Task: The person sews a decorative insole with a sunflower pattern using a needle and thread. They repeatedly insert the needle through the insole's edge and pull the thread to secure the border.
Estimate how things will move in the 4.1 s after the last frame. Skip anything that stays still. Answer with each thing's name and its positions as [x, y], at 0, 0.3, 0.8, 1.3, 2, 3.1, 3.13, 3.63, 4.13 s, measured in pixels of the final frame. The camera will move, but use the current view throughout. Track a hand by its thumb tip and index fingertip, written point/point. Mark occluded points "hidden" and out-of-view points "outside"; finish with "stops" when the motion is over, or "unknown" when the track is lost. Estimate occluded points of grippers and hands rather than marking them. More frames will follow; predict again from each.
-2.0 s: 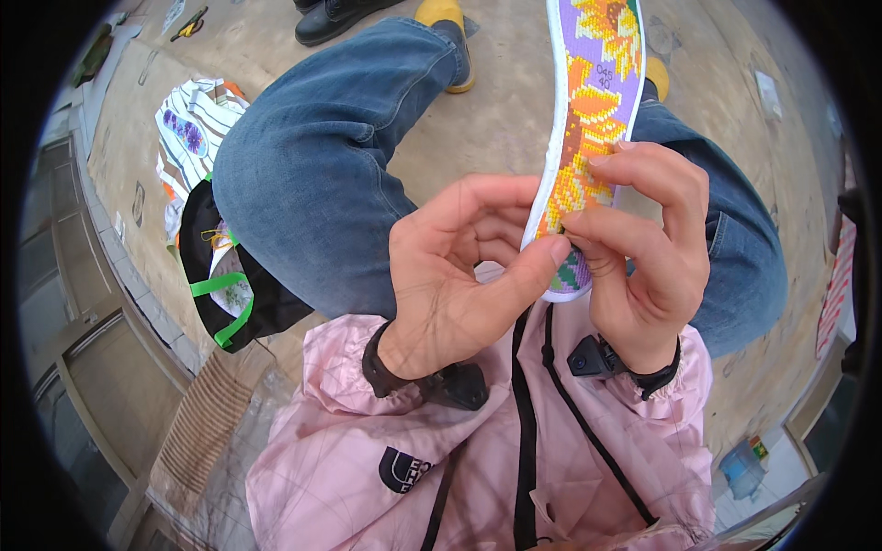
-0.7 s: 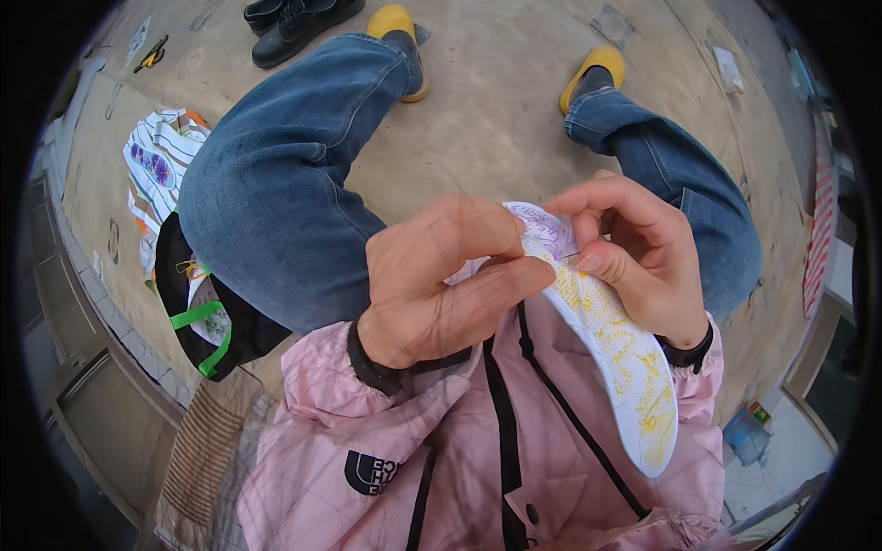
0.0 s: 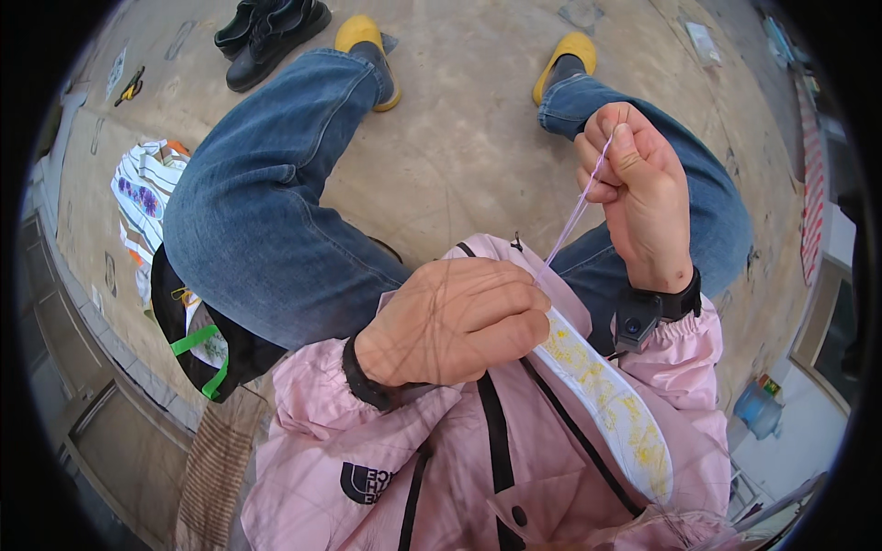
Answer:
purple sunflower-patterned insole: [586, 372] [598, 190] [339, 83] [471, 97] [481, 103] [527, 99] [523, 94] [515, 90] [384, 74]
needle with light purple thread: [584, 197] [557, 167] [614, 183] [467, 206] [479, 206] hidden hidden [542, 258] [662, 176]
left hand: [522, 328]/[523, 322] [429, 228]/[427, 218] [338, 173]/[321, 168] [436, 219]/[413, 183] [455, 240]/[419, 187] [452, 225]/[427, 196] [451, 226]/[424, 193] [439, 228]/[426, 189] [363, 192]/[366, 160]
right hand: [609, 120]/[603, 136] [707, 131]/[705, 136] [844, 288]/[835, 289] [511, 227]/[492, 206] [518, 226]/[502, 201] [560, 167]/[564, 163] [587, 157]/[574, 151] [610, 120]/[589, 119] [844, 265]/[836, 277]

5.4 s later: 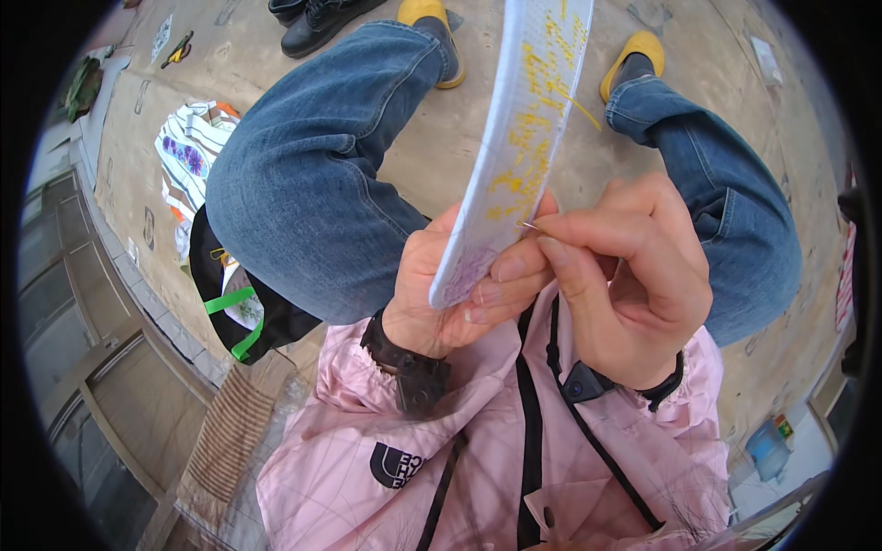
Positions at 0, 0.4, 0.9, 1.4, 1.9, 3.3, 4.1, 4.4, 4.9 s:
purple sunflower-patterned insole: [531, 110] [584, 108] [599, 111] [573, 95] [483, 65] [630, 86] [676, 142] [618, 105] [507, 67]
needle with light purple thread: [532, 226] [550, 227] [576, 228] [604, 230] [684, 207] hidden hidden [595, 282] [695, 217]
left hand: [479, 203]/[547, 187] [500, 213]/[540, 195] [529, 235]/[510, 198] [521, 208]/[498, 186] [483, 171]/[456, 157] [533, 220]/[535, 209] [553, 243]/[533, 196] [541, 242]/[528, 196] [444, 207]/[482, 164]
right hand: [554, 241]/[559, 224] [563, 241]/[566, 218] [561, 237]/[573, 172] [659, 256]/[669, 243] unknown

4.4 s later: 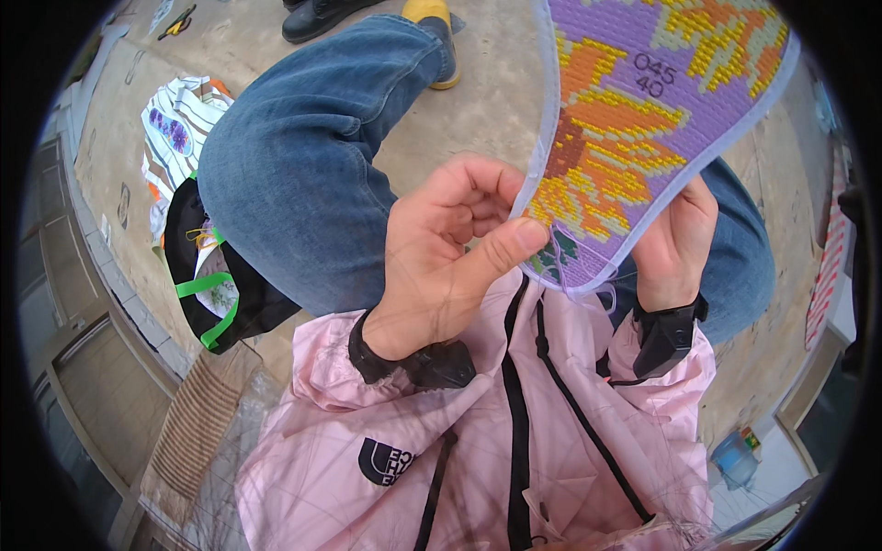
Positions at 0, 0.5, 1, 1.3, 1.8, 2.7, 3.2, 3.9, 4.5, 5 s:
purple sunflower-patterned insole: [627, 117] [534, 71] [520, 61] [581, 81] [618, 88] [567, 75] [595, 85] [595, 80] [564, 76] [473, 44]
needle with light purple thread: [586, 278] [675, 227] [679, 222] [671, 224] [587, 224] [584, 183] [590, 191] [585, 187] [564, 186] [608, 190]
left hand: [548, 232]/[536, 190] [461, 191]/[494, 157] [472, 187]/[496, 184] [536, 205]/[521, 168] [552, 203]/[530, 174] [533, 194]/[507, 168] [538, 192]/[519, 176] [534, 189]/[515, 172] [513, 173]/[497, 159] [463, 148]/[444, 133]
right hand: [695, 150]/[680, 153] [820, 257]/[814, 267] [820, 249]/[812, 255] [771, 236]/[761, 231] [597, 232]/[614, 233] [598, 190]/[614, 173] [628, 203]/[617, 201] [626, 194]/[625, 198] [595, 191]/[582, 202] [749, 229]/[740, 225]

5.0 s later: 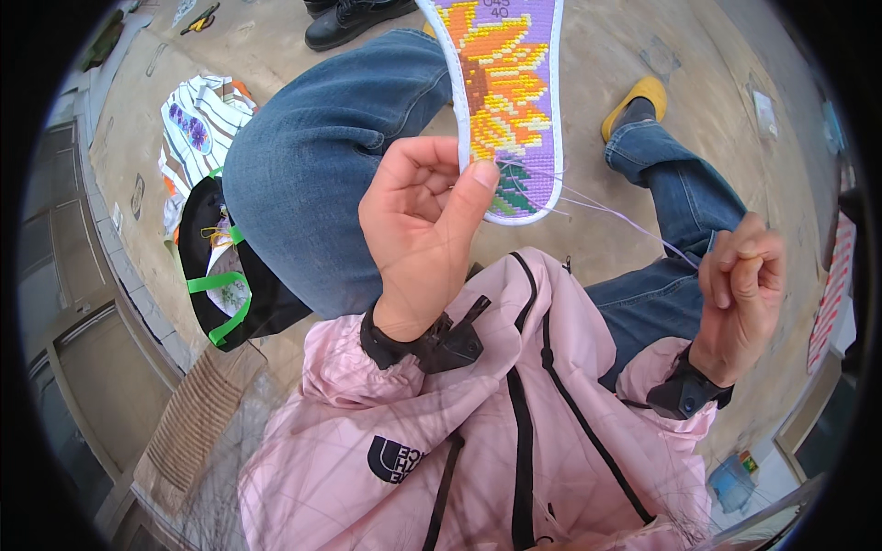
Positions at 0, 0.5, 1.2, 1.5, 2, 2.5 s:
purple sunflower-patterned insole: [504, 69] [384, 67] [356, 30] [647, 142] [657, 168] [657, 169]
needle with light purple thread: [620, 216] [680, 223] [642, 236] hidden hidden hidden
left hand: [489, 168]/[471, 153] [380, 164]/[390, 151] [353, 160]/[369, 145] [572, 257]/[573, 220] [573, 245]/[576, 220] [574, 241]/[580, 213]
right hand: [751, 259]/[743, 255] [823, 292]/[823, 286] [845, 332]/[846, 323] [631, 243]/[628, 234] [594, 252]/[600, 215] [596, 247]/[604, 217]

